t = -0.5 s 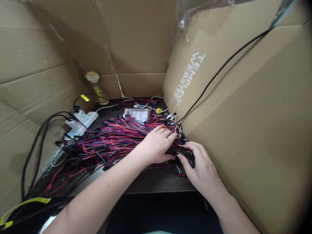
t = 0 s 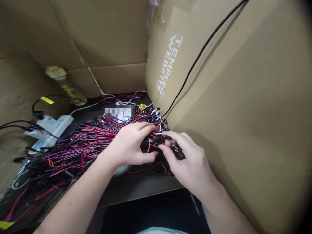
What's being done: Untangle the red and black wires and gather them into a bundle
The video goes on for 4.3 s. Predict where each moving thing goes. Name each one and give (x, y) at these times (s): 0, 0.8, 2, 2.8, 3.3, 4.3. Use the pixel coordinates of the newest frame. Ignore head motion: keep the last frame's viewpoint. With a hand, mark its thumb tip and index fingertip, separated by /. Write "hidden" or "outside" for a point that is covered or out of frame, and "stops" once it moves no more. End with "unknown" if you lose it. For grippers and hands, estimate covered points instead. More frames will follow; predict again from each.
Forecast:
large bunch of red and black wires: (105, 143) (100, 144) (119, 139) (122, 138) (128, 133) (112, 139)
left hand: (154, 149)/(157, 132) (139, 120)/(134, 124) (121, 125)/(113, 142) unknown
right hand: (164, 143)/(162, 133) (155, 147)/(157, 138) (162, 153)/(157, 145) (175, 154)/(176, 151) (136, 173)/(139, 175) (173, 148)/(173, 142)

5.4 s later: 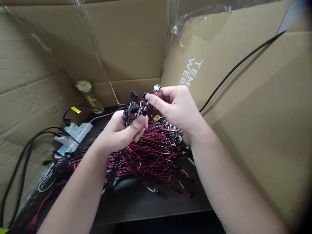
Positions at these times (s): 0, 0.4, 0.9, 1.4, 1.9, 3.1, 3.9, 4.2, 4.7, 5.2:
large bunch of red and black wires: (136, 148) (135, 156) (135, 155) (136, 153) (139, 155) (135, 155) (135, 157) (133, 154) (134, 169) (142, 156)
left hand: (147, 117)/(143, 130) (162, 135)/(145, 114) (158, 135)/(152, 124) (153, 131)/(146, 133) (151, 125)/(146, 131) (148, 126)/(151, 127) (149, 134)/(141, 137) unknown
right hand: (141, 98)/(150, 109) (137, 105)/(148, 116) (164, 111)/(163, 119) (170, 118)/(170, 116) (159, 124)/(161, 120) (160, 129)/(160, 131) (177, 144)/(175, 138) (169, 138)/(169, 132) (176, 143)/(171, 144) (165, 125)/(165, 124)

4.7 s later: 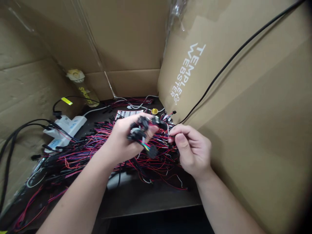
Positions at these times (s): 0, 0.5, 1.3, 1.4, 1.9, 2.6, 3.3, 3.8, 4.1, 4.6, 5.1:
large bunch of red and black wires: (129, 161) (139, 148) (132, 146) (129, 146) (130, 147) (110, 142) (134, 147) (133, 152) (134, 146) (132, 145) (119, 142)
left hand: (158, 131)/(159, 125) (150, 118)/(145, 130) (132, 116)/(130, 129) (133, 116)/(130, 129) (133, 114)/(131, 125) (146, 136)/(150, 138) (142, 116)/(147, 117) (146, 120)/(146, 127) (139, 105)/(137, 117) (135, 109)/(139, 119) (162, 147)/(167, 136)
right hand: (175, 133)/(170, 134) (164, 116)/(164, 116) unknown

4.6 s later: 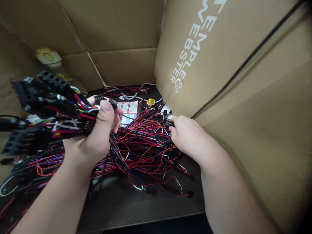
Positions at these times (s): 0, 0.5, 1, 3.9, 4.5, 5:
large bunch of red and black wires: (119, 146) (105, 144) (112, 150) (111, 155) stops
small bundle of red and black wires: (124, 91) (124, 91) (108, 89) hidden (105, 153) (101, 167)
left hand: (112, 100)/(120, 116) (157, 150)/(163, 136) (172, 161)/(171, 135) unknown
right hand: (172, 127)/(169, 129) (172, 127)/(167, 132) (128, 91)/(129, 86) (85, 124)/(85, 136) (137, 144)/(130, 145) (142, 147)/(134, 142)

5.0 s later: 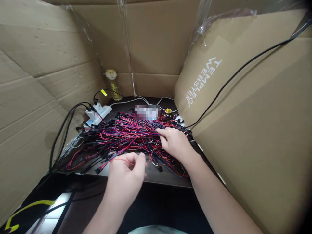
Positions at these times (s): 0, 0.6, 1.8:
small bundle of red and black wires: (139, 138) (137, 142) (145, 133)
left hand: (144, 153)/(144, 162) (133, 148)/(121, 150) (129, 132)/(125, 126)
right hand: (162, 135)/(156, 132) (158, 136)/(157, 129) (187, 158)/(181, 158)

